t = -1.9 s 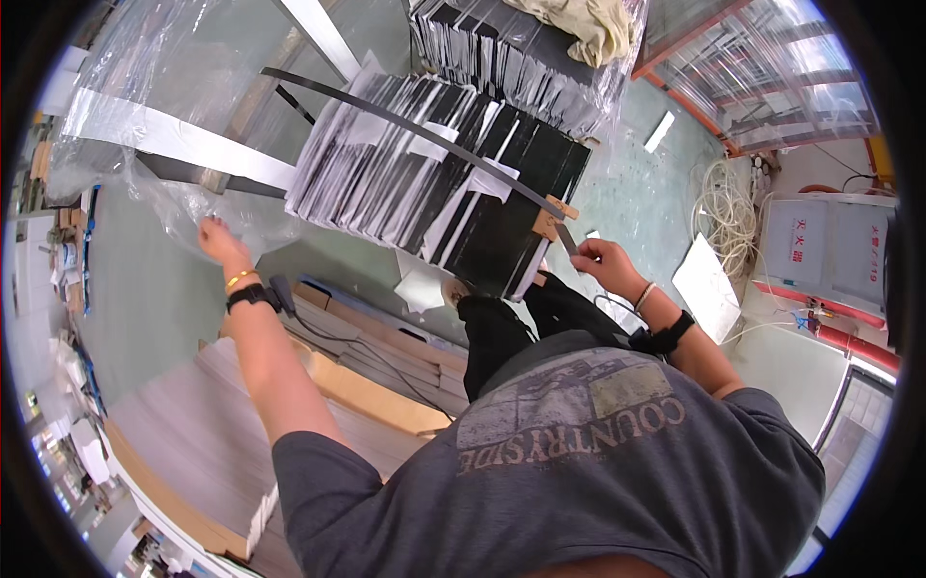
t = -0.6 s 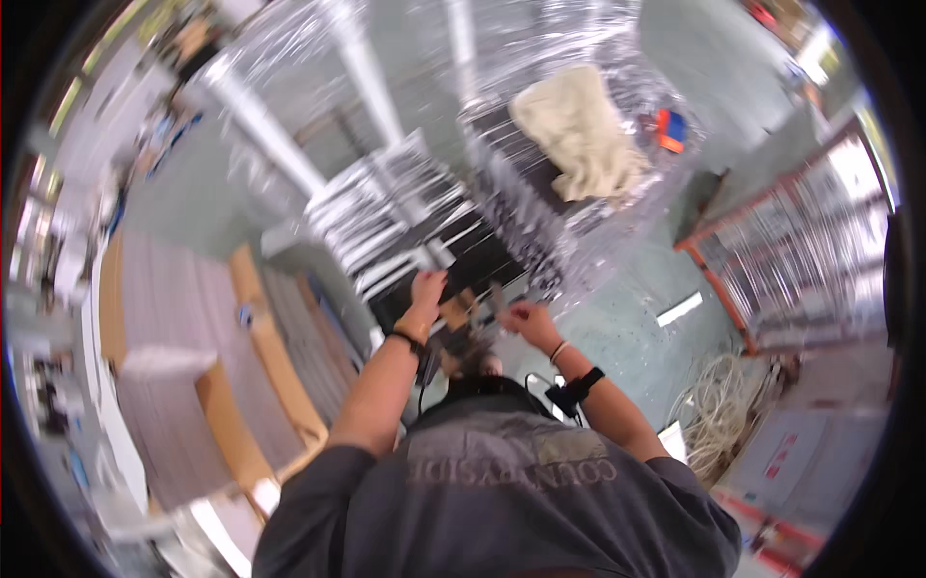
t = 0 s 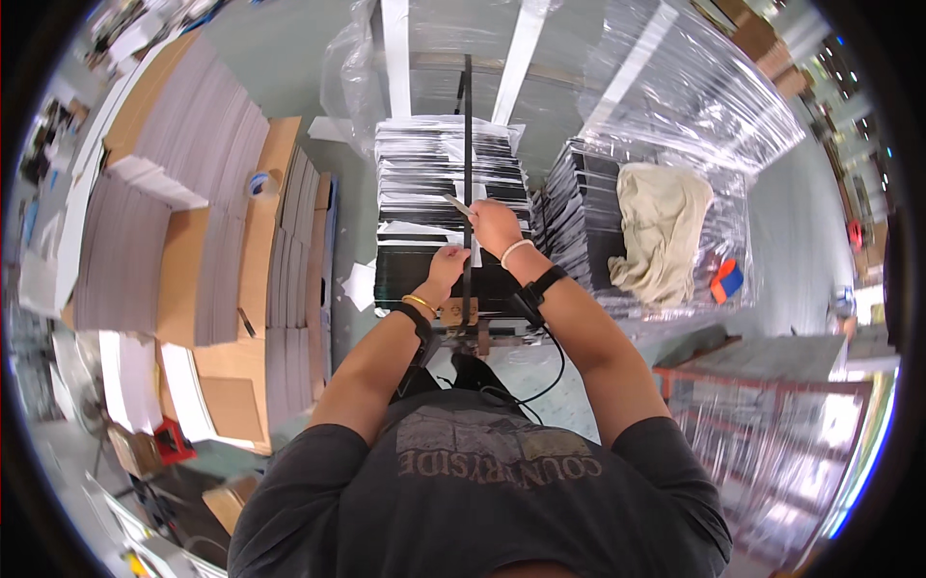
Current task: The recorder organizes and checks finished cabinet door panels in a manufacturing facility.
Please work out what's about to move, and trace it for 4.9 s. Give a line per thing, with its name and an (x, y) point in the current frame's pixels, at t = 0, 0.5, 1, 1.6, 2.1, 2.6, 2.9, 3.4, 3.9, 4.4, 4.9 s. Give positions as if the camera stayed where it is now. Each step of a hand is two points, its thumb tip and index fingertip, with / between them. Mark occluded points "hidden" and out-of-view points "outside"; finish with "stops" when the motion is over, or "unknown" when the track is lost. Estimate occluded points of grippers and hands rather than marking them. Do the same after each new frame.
thin metal cutter blade: (460, 207) hidden hidden hidden hidden hidden (464, 206) (467, 202) (480, 205) (467, 206) (463, 201)
black packing strap: (467, 241) (466, 220) (473, 224) (474, 228) (474, 219) (470, 223) (473, 219) stops
left hand: (468, 250)/(469, 253) (468, 228)/(475, 236) (476, 230)/(475, 239) stops
right hand: (471, 217)/(475, 217) (474, 206)/(475, 206) (477, 220)/(481, 212) (475, 218)/(476, 215) (478, 211)/(481, 210) (467, 210)/(471, 206) (481, 211)/(486, 208) (477, 199)/(481, 195) (497, 208)/(501, 206) (476, 205)/(482, 203) (479, 205)/(483, 200)

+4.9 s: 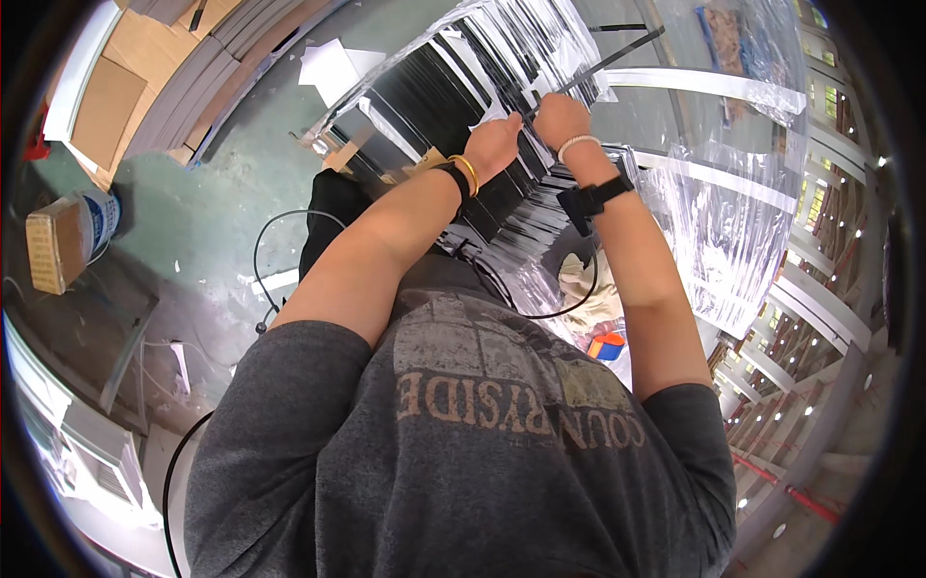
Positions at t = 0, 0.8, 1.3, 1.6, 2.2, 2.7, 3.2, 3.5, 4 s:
thin metal cutter blade: (537, 97) (537, 100) (541, 106) (545, 115) (545, 118) (537, 105) stops
right hand: (546, 115)/(551, 115) (546, 118)/(552, 118) (547, 122)/(553, 122) (553, 132)/(556, 132) (554, 133)/(558, 132) (544, 126)/(550, 125) (546, 122)/(553, 126) (539, 123)/(554, 132) (540, 116)/(550, 124)

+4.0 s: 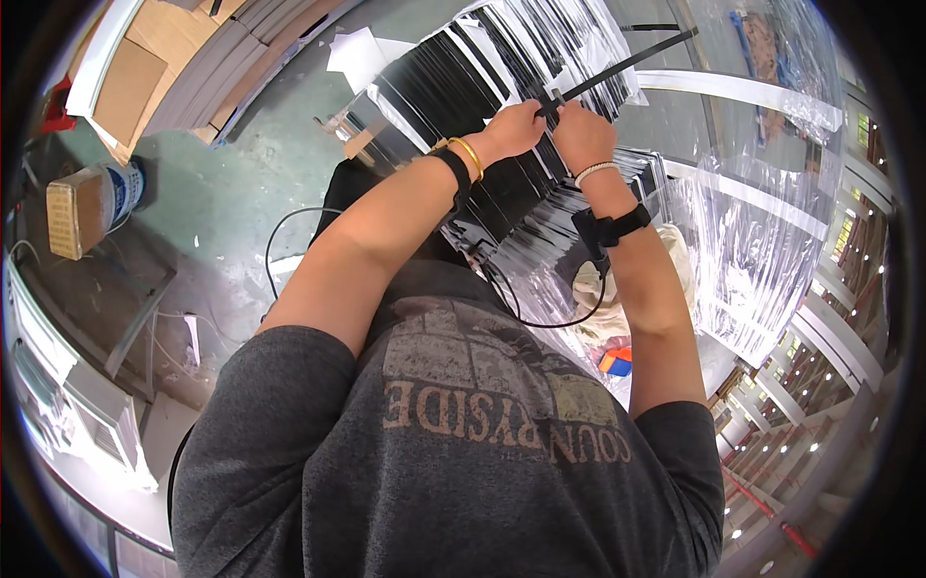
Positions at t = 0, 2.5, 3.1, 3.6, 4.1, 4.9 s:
thin metal cutter blade: (557, 98) (531, 127) (505, 162) (502, 170) (507, 180) (502, 194)
black packing strap: (544, 108) (462, 119) (238, 108) (314, 109) stops
small brown cardboard edge protector: (441, 157) (441, 157) (441, 157) (441, 157) (451, 168) (448, 189)
left hand: (541, 116)/(534, 118) (464, 131)/(464, 150) (213, 82)/(229, 84) (277, 68)/(273, 54) (441, 151)/(436, 169) (430, 177)/(431, 190)
right hand: (559, 111)/(570, 121) (542, 129)/(525, 142) (518, 169)/(499, 176) (507, 178)/(494, 181) (509, 186)/(499, 196) (507, 206)/(488, 217)

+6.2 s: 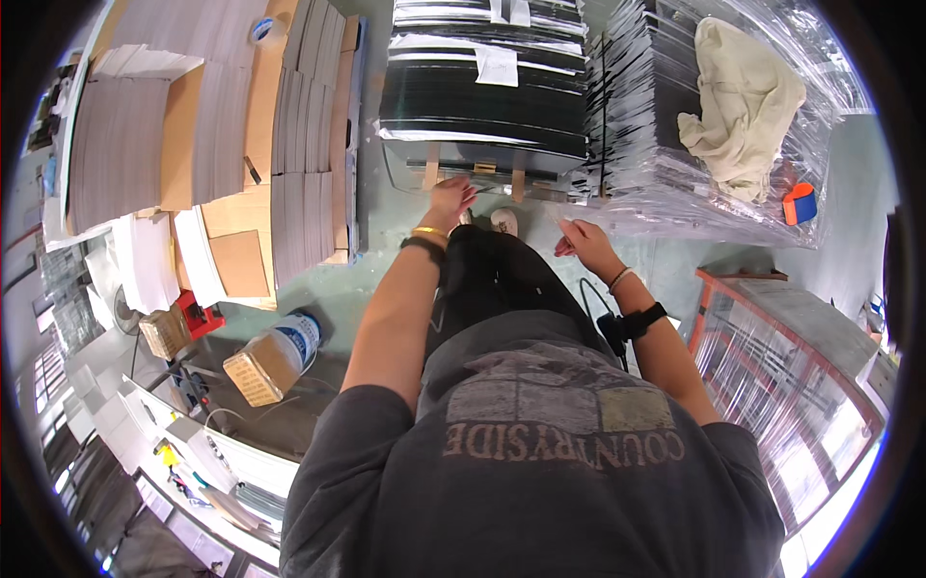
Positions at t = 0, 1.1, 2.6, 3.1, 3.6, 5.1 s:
thin metal cutter blade: (557, 220) (534, 205) (264, 342) (239, 278) (280, 125) (120, 18)
left hand: (465, 177)/(468, 178) (426, 207)/(428, 209) (302, 339)/(314, 336) (281, 333)/(291, 330) (272, 300)/(281, 299) (277, 313)/(283, 309)
right hand: (563, 222)/(563, 240) (540, 207)/(535, 223) (291, 340)/(296, 333) (259, 279)/(268, 277) (303, 140)/(310, 139) (130, 17)/(137, 13)

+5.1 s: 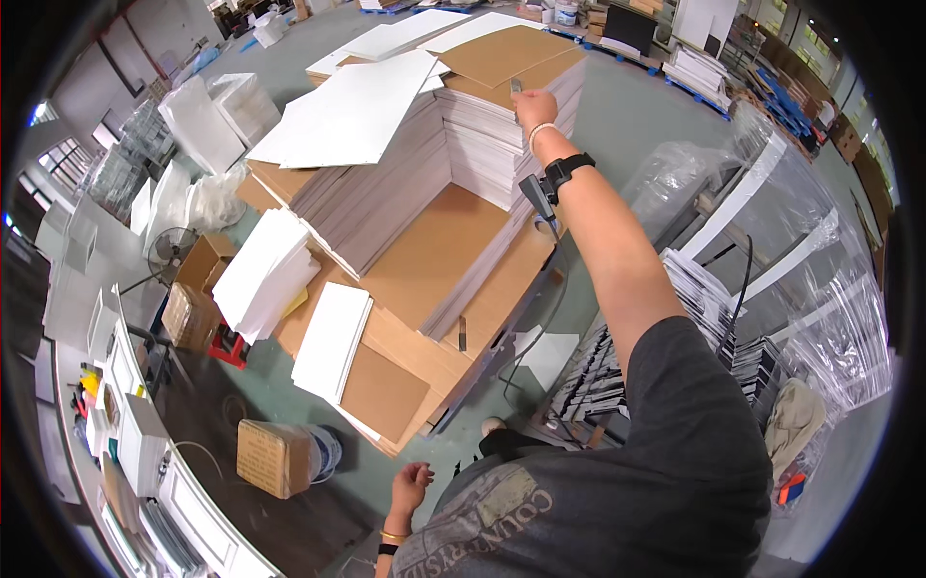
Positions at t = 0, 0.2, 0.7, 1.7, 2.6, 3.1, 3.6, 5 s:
left hand: (423, 468)/(426, 467) (425, 469)/(427, 467) (423, 460)/(424, 460) (490, 477)/(490, 482) (521, 188)/(520, 201) (496, 105)/(479, 102) (486, 101)/(475, 103) (502, 406)/(498, 406)
right hand: (514, 95)/(518, 99) (503, 94)/(510, 104) (555, 293)/(548, 305) (632, 498)/(631, 495) (693, 456)/(685, 457) (673, 476)/(666, 477) (655, 468)/(651, 468) (626, 501)/(622, 501)

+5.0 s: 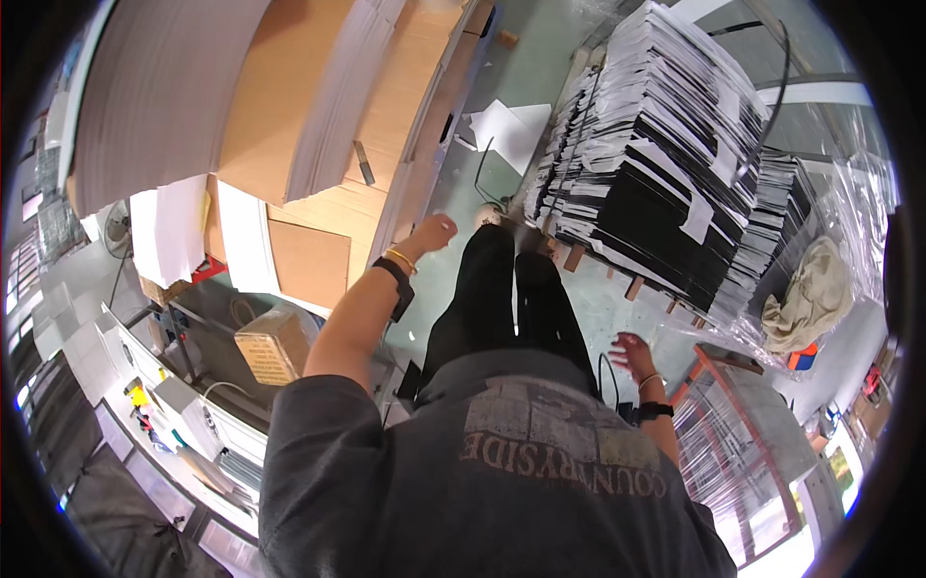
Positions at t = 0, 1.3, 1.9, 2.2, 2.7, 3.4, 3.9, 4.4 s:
thin metal cutter blade: hidden hidden hidden hidden (480, 236) (406, 142) outside (176, 50)
left hand: (452, 226)/(450, 225) (457, 143)/(456, 140) (463, 160)/(461, 159) (475, 176)/(471, 179) (478, 225)/(473, 227) (413, 130)/(402, 136) outside (211, 32)/(212, 42)
right hand: (621, 338)/(617, 334) (558, 354)/(587, 344) (567, 348)/(590, 344) (568, 345)/(589, 332) (580, 330)/(594, 318) (523, 261)/(514, 249) outside unknown

